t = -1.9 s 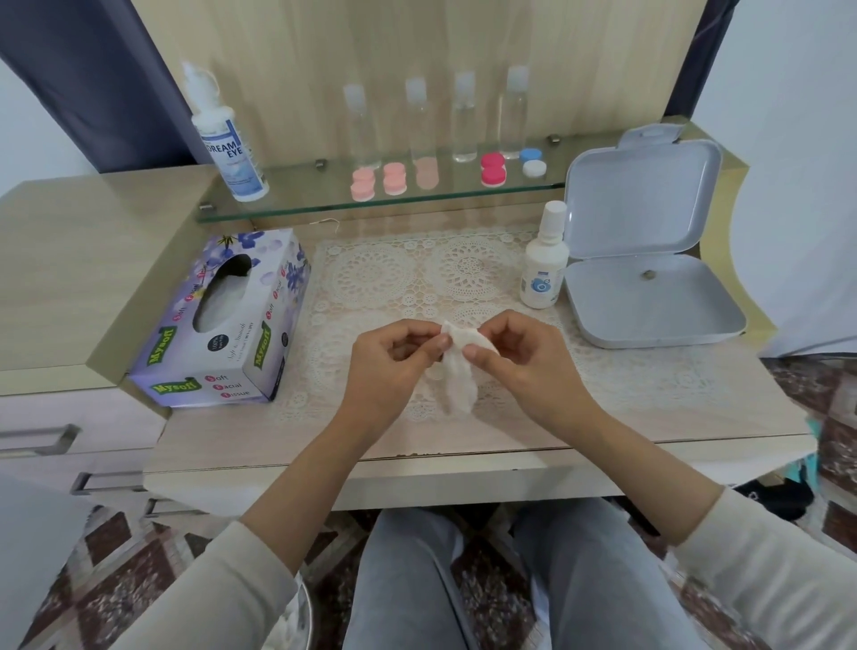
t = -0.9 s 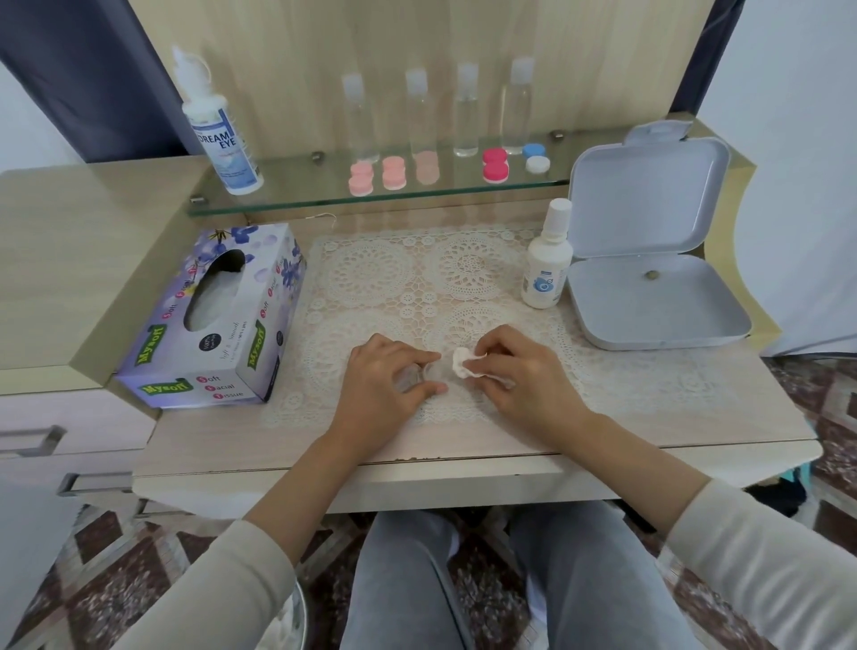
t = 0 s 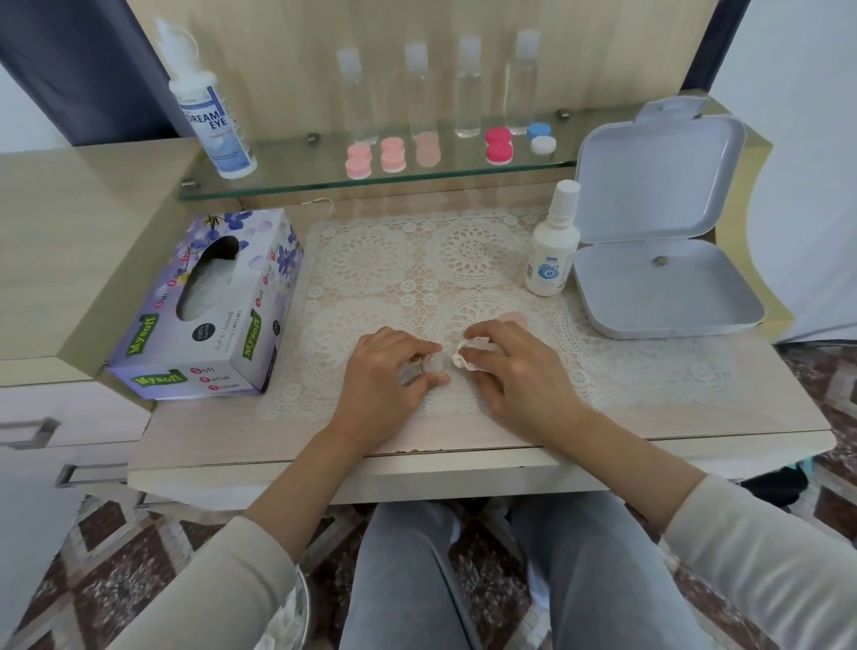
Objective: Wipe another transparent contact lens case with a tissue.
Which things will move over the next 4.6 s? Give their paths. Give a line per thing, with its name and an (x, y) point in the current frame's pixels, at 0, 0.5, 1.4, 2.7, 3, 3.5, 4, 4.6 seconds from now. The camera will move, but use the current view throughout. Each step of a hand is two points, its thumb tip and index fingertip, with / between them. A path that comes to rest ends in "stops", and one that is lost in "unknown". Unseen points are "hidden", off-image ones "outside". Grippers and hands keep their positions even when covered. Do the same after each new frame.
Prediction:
white tissue: (465, 357) (468, 359) (467, 360) (475, 361) (465, 369) (443, 379) (454, 399) (459, 396)
transparent contact lens case: (445, 362) (444, 362) (444, 363) (445, 322) (452, 324) (477, 334) (475, 348) (466, 338)
left hand: (453, 371)/(440, 348) (454, 372)/(441, 348) (454, 372)/(439, 350) (456, 327)/(455, 313) (451, 331)/(436, 327) (446, 346)/(452, 334) (463, 360)/(464, 344) (462, 346)/(456, 341)
right hand: (472, 360)/(464, 359) (478, 358)/(470, 361) (475, 356)/(461, 365) (459, 337)/(461, 323) (464, 324)/(461, 316) (485, 330)/(485, 320) (484, 342)/(473, 331) (477, 335)/(467, 322)

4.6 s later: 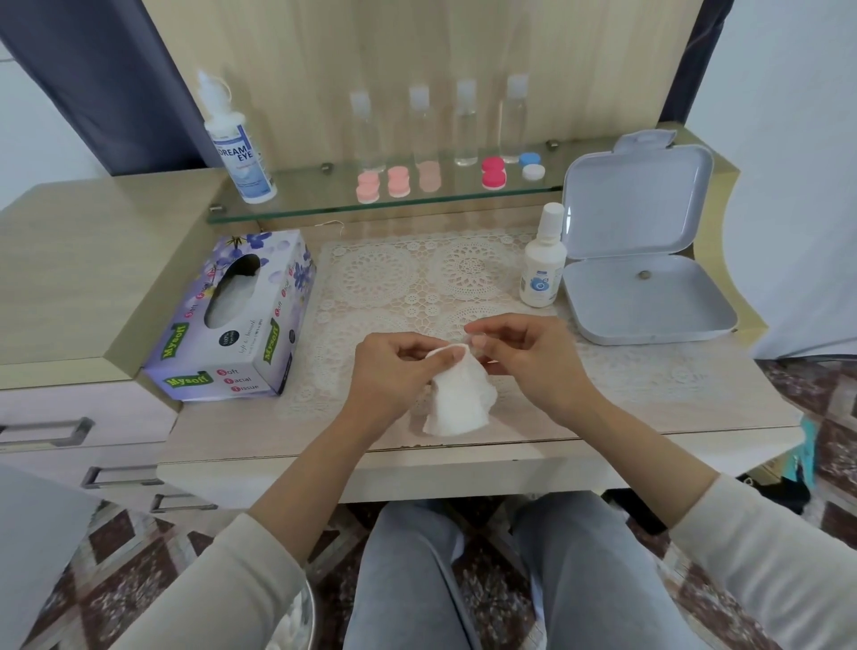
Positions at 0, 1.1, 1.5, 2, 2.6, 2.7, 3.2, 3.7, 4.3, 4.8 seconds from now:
white tissue: (458, 394) (436, 400) (467, 388) (499, 361) (502, 365) (499, 366) (516, 364) (509, 363) (527, 353) (557, 345)
transparent contact lens case: (463, 342) (460, 341) (447, 337) (458, 348) (455, 354) (456, 358) (464, 354) (462, 355) (426, 335) (438, 354)
left hand: (460, 349)/(455, 345) (457, 359)/(455, 324) (460, 337)/(457, 306) (455, 360)/(457, 336) (449, 358)/(455, 338) (451, 361)/(457, 342) (458, 354)/(463, 333) (460, 356)/(466, 339) (441, 341)/(445, 324) (453, 352)/(449, 321)
right hand: (473, 339)/(464, 328) (469, 333)/(466, 320) (448, 373)/(469, 371) (470, 354)/(490, 352) (474, 356)/(474, 353) (469, 365)/(478, 356) (485, 347)/(486, 350) (477, 340)/(484, 346) (500, 337)/(513, 333) (544, 315)/(557, 312)

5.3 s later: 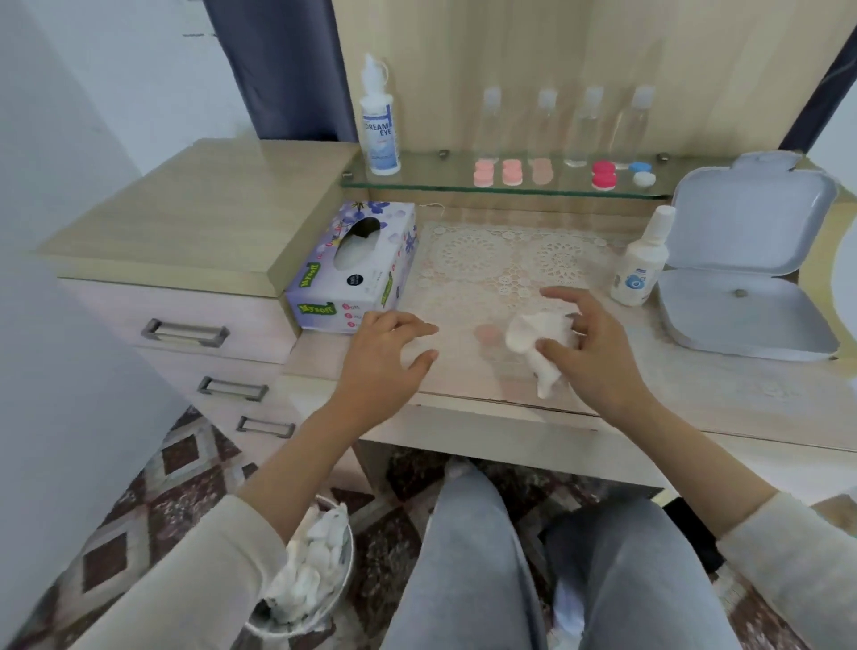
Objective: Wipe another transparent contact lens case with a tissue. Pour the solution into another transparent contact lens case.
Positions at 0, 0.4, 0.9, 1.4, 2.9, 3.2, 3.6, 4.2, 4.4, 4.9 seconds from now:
white tissue: (541, 343) (330, 444) (276, 521) (272, 551) hidden hidden hidden hidden hidden hidden
small white solution bottle: (639, 271) (639, 271) (639, 271) (639, 271) (639, 271) (639, 271) (640, 272) (624, 334) stops
white bottle cap: (660, 222) (660, 222) (660, 222) (660, 222) (660, 222) (660, 222) (655, 224) (644, 284) stops
left hand: (433, 350)/(430, 332) (212, 485)/(214, 468) (172, 590)/(176, 576) (185, 585)/(187, 570) (527, 352)/(503, 301) (540, 355)/(508, 305) (537, 353)/(509, 306) (574, 268)/(569, 247) (630, 271)/(678, 259) (645, 287)/(664, 275)
right hand: (540, 343)/(534, 304) (330, 435)/(308, 431) (267, 514)/(261, 503) (258, 493)/(269, 489) (671, 299)/(674, 299) (641, 273)/(670, 246) (628, 271)/(649, 252) (610, 339)/(628, 307) stops

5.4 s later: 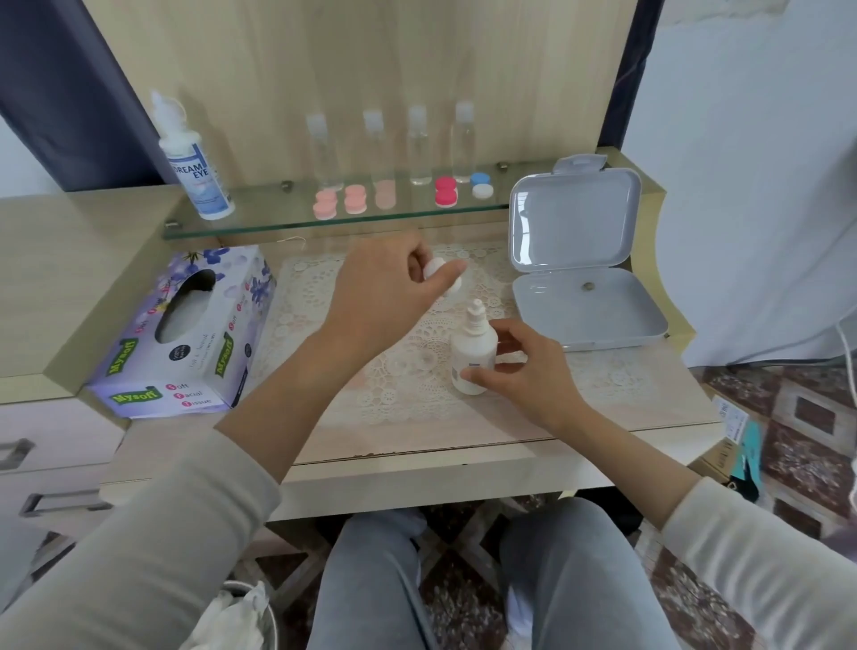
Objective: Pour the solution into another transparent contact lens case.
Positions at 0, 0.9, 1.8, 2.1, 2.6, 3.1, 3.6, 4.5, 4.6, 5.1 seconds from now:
transparent contact lens case: hidden (405, 359) (393, 368) (391, 370) (391, 370) (393, 368) (395, 367) (395, 368) (395, 368) (408, 364)
small white solution bottle: (473, 358) (469, 336) (437, 332) (431, 327) (428, 328) (450, 321) (461, 324) (462, 323) (462, 323) (474, 326)
white bottle cap: (443, 273) (328, 351) stops
left hand: (462, 256)/(431, 273) (412, 361)/(397, 349) (404, 372)/(396, 351) (404, 371)/(398, 353) (404, 372)/(397, 351) (405, 371)/(396, 351) (405, 371)/(396, 350) (405, 370)/(395, 350) (405, 370)/(395, 350) (410, 368)/(393, 337)
right hand: (459, 367)/(475, 326) (466, 362)/(468, 315) (454, 332)/(427, 304) (447, 325)/(412, 303) (441, 325)/(410, 302) (463, 326)/(434, 293) (473, 325)/(438, 294) (472, 323)/(441, 295) (472, 324)/(441, 295) (474, 339)/(466, 294)

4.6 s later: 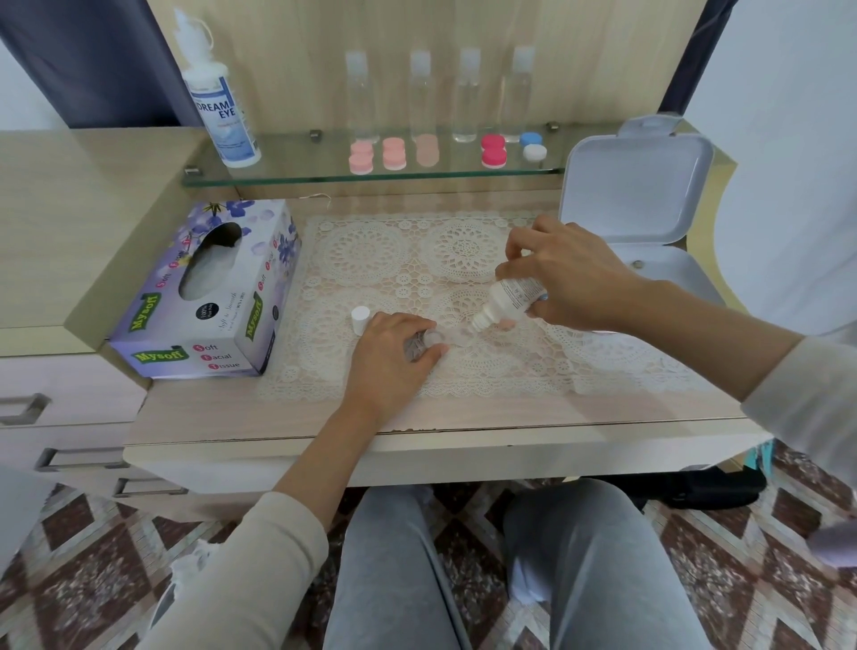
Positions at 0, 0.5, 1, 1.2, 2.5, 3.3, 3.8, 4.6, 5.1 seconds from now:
transparent contact lens case: (433, 340) (447, 337) stops
small white solution bottle: (513, 296) (525, 300) (517, 331) (516, 330) (517, 331) (550, 268) (537, 244) stops
white bottle cap: (360, 319) (360, 319) (363, 320) (369, 315) (529, 279) (570, 212) (548, 192) stops
pale pink lens case lid: hidden hidden (388, 349) (388, 349) (388, 349) (388, 349) (388, 349) (416, 331) (437, 336)
left hand: (444, 343)/(432, 321) (450, 341)/(431, 307) (363, 327)/(368, 297) (373, 320)/(373, 294) (534, 285)/(566, 270) (424, 353)/(405, 310) (412, 370)/(394, 333) (435, 337)/(418, 311) (448, 339)/(440, 317)
right hand: (520, 298)/(488, 264) (522, 314)/(514, 264) (505, 345)/(519, 303) (504, 345)/(518, 301) (505, 340)/(530, 290) (535, 273)/(570, 235) (521, 248)/(556, 216) (470, 323)/(469, 294) (449, 334)/(451, 314)

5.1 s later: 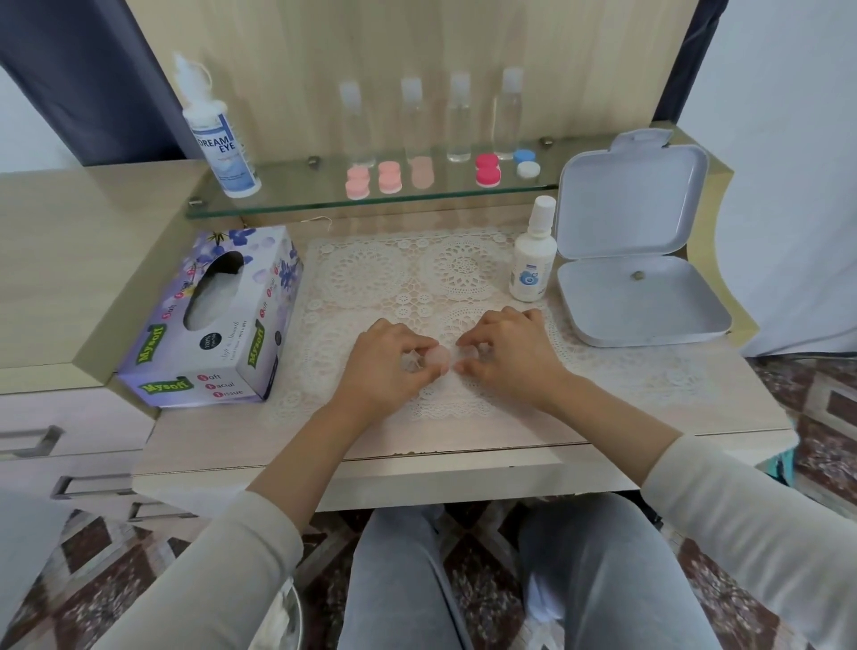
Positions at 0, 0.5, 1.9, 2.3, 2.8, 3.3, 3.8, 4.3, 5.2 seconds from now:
pale pink lens case lid: hidden hidden hidden hidden (500, 331) (464, 356) stops
left hand: (448, 359)/(439, 337) (448, 359)/(448, 335) (455, 369)/(431, 352) (440, 373)/(438, 348) stops
right hand: (449, 354)/(451, 333) (449, 355)/(448, 338) (449, 360)/(445, 340) (450, 358)/(452, 337) (505, 323)/(488, 317) (468, 352)/(445, 348) (462, 354)/(465, 351) (460, 348)/(474, 354) (460, 352)/(451, 339)

